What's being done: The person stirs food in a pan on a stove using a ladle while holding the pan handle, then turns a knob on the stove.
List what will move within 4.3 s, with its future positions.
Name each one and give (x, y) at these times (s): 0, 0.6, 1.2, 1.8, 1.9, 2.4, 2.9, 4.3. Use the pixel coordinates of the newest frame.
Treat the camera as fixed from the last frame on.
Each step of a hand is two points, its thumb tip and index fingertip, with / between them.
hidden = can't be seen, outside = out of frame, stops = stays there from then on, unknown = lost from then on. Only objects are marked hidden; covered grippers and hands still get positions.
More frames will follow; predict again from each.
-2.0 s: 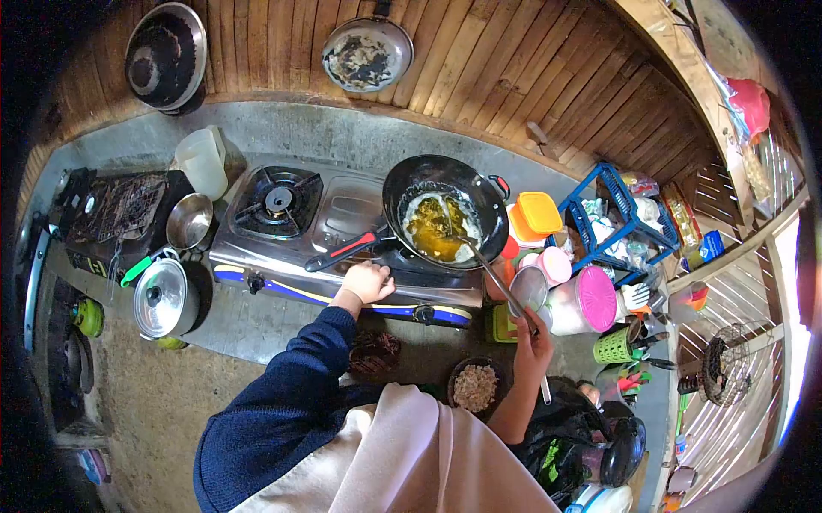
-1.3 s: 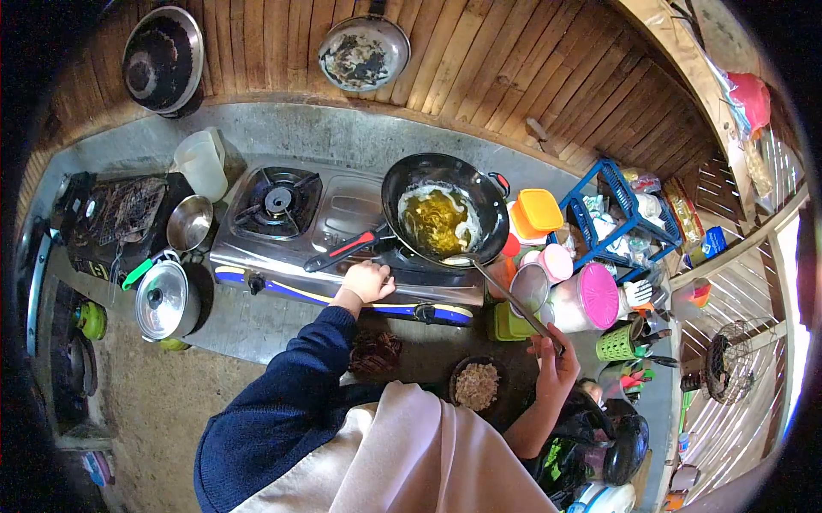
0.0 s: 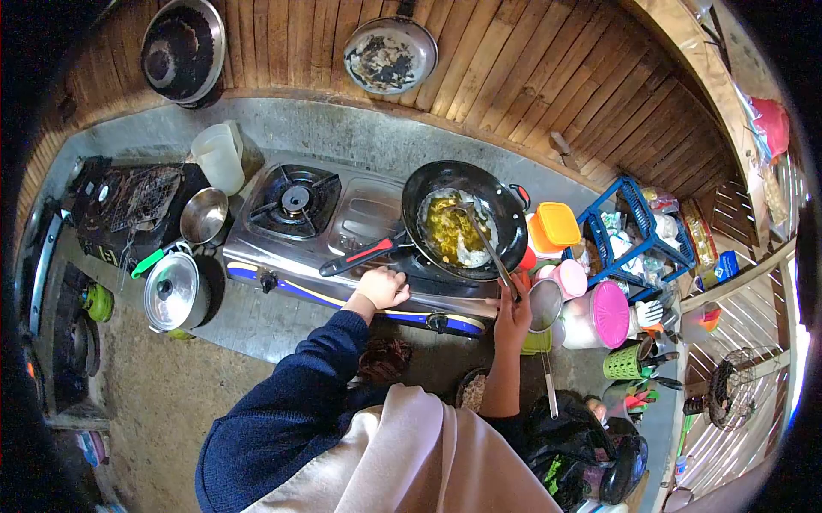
long-handled metal ladle: (489, 249) (510, 289) (522, 313) (516, 307) (513, 302) (495, 276) (490, 250) (520, 309)
right hand: (507, 289)/(512, 276) (532, 335)/(535, 323) (560, 362)/(561, 351) (558, 355)/(561, 345) (553, 348)/(555, 339) (525, 315)/(530, 304) (503, 291)/(510, 280) (554, 357)/(559, 346)

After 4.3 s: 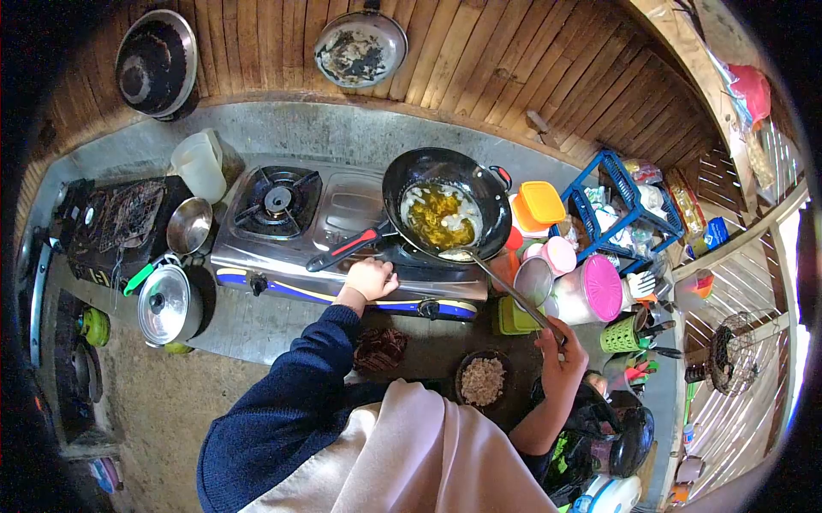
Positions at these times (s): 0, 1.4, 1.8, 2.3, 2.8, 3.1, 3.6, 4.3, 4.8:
long-handled metal ladle: (507, 286) (487, 248) (504, 274) (489, 274) (479, 245) (472, 234) (485, 254) (487, 274) (457, 241)
left hand: (396, 277)/(383, 274) (396, 278)/(384, 275) (396, 279)/(385, 276) (386, 308)/(388, 303) (369, 252)/(375, 248) (357, 248)/(355, 226) (356, 259)/(362, 228) (350, 252)/(364, 232) (349, 247)/(363, 229)
right hand: (547, 331)/(551, 320) (500, 291)/(506, 275) (522, 312)/(526, 299) (507, 317)/(511, 305) (484, 288)/(494, 273) (473, 281)/(485, 266) (502, 304)/(506, 293) (517, 319)/(515, 310) (457, 297)/(466, 279)

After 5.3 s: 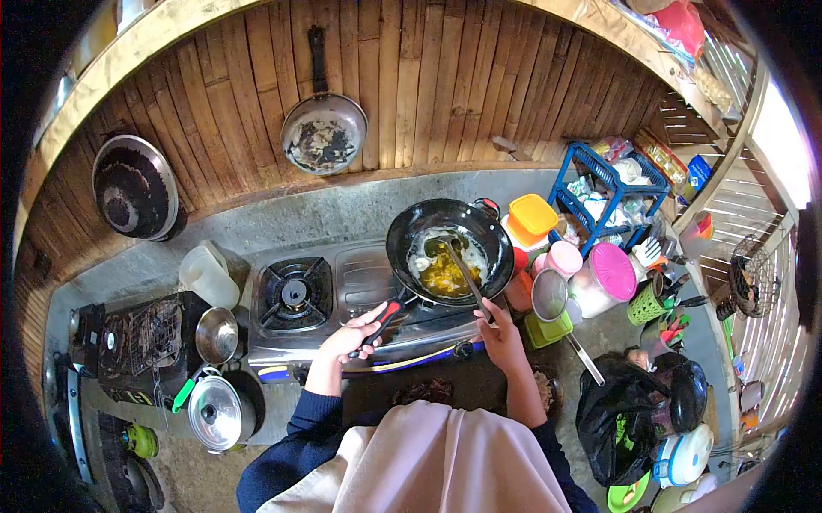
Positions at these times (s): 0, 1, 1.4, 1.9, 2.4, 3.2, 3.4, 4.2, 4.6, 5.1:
long-handled metal ladle: (467, 276) (496, 314) (481, 299) (480, 275) (498, 294) (509, 319) (509, 316) (478, 299) (469, 278) (477, 273)
right hand: (480, 324)/(484, 300) (530, 355)/(530, 342) (507, 341)/(508, 327) (497, 309)/(500, 295) (521, 334)/(523, 321) (555, 355)/(551, 347) (558, 352)/(554, 346) (527, 328)/(522, 323) (509, 308)/(506, 301) (512, 301)/(508, 296)

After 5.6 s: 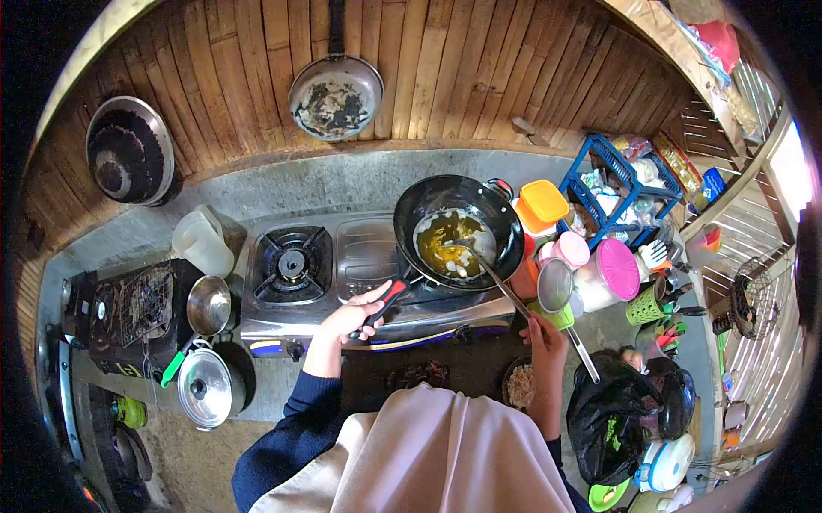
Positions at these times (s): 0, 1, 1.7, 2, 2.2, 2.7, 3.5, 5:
long-handled metal ladle: (497, 280) (531, 311) (516, 300) (500, 283) (488, 273) (489, 259) (515, 304) (483, 279)
right hand: (533, 321)/(531, 314) (579, 348)/(579, 344) (560, 331)/(558, 331) (543, 316)/(542, 312) (519, 304)/(520, 296) (508, 296)/(515, 282) (548, 348)/(551, 331) (505, 322)/(511, 303)

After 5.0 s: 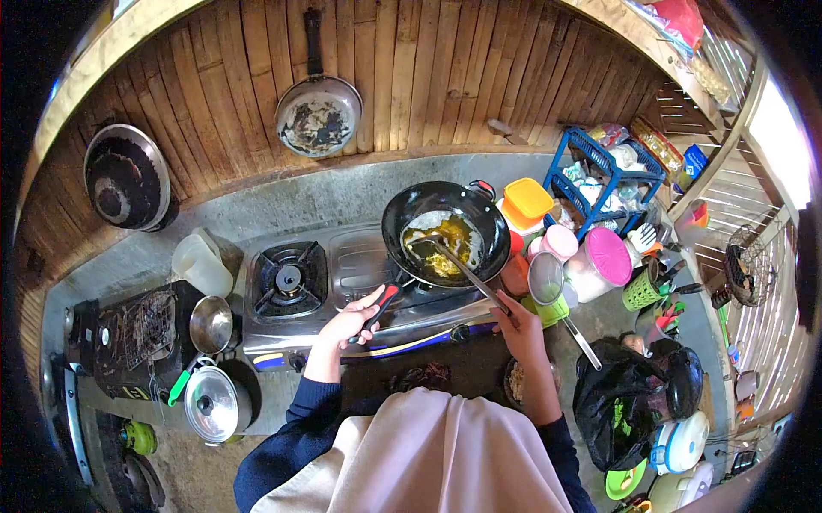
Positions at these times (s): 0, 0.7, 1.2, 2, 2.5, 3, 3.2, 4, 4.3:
long-handled metal ladle: (470, 274) (487, 267) (508, 293) (507, 303) (496, 295) (466, 268) (469, 258) (501, 292) (507, 303)
right hand: (496, 314)/(500, 294) (509, 304)/(513, 289) (537, 329)/(541, 311) (549, 348)/(552, 329) (530, 333)/(533, 317) (496, 301)/(498, 285) (493, 292)/(496, 277) (537, 334)/(540, 315) (548, 345)/(551, 327)

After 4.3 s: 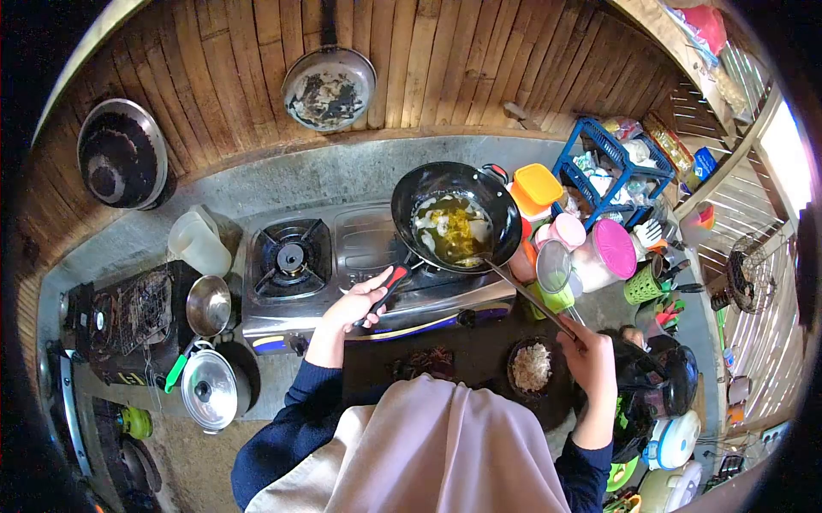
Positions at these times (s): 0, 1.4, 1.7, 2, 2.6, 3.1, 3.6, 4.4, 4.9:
long-handled metal ladle: (524, 292) (492, 258) (495, 259) (501, 270) (530, 295) (523, 289) (510, 276) (498, 254) (520, 279)
right hand: (563, 338)/(566, 319) (523, 292)/(524, 277) (519, 292)/(522, 279) (534, 311)/(535, 296) (571, 336)/(571, 320) (567, 335)/(567, 318) (545, 318)/(545, 300) (524, 290)/(528, 276) (560, 318)/(562, 302)

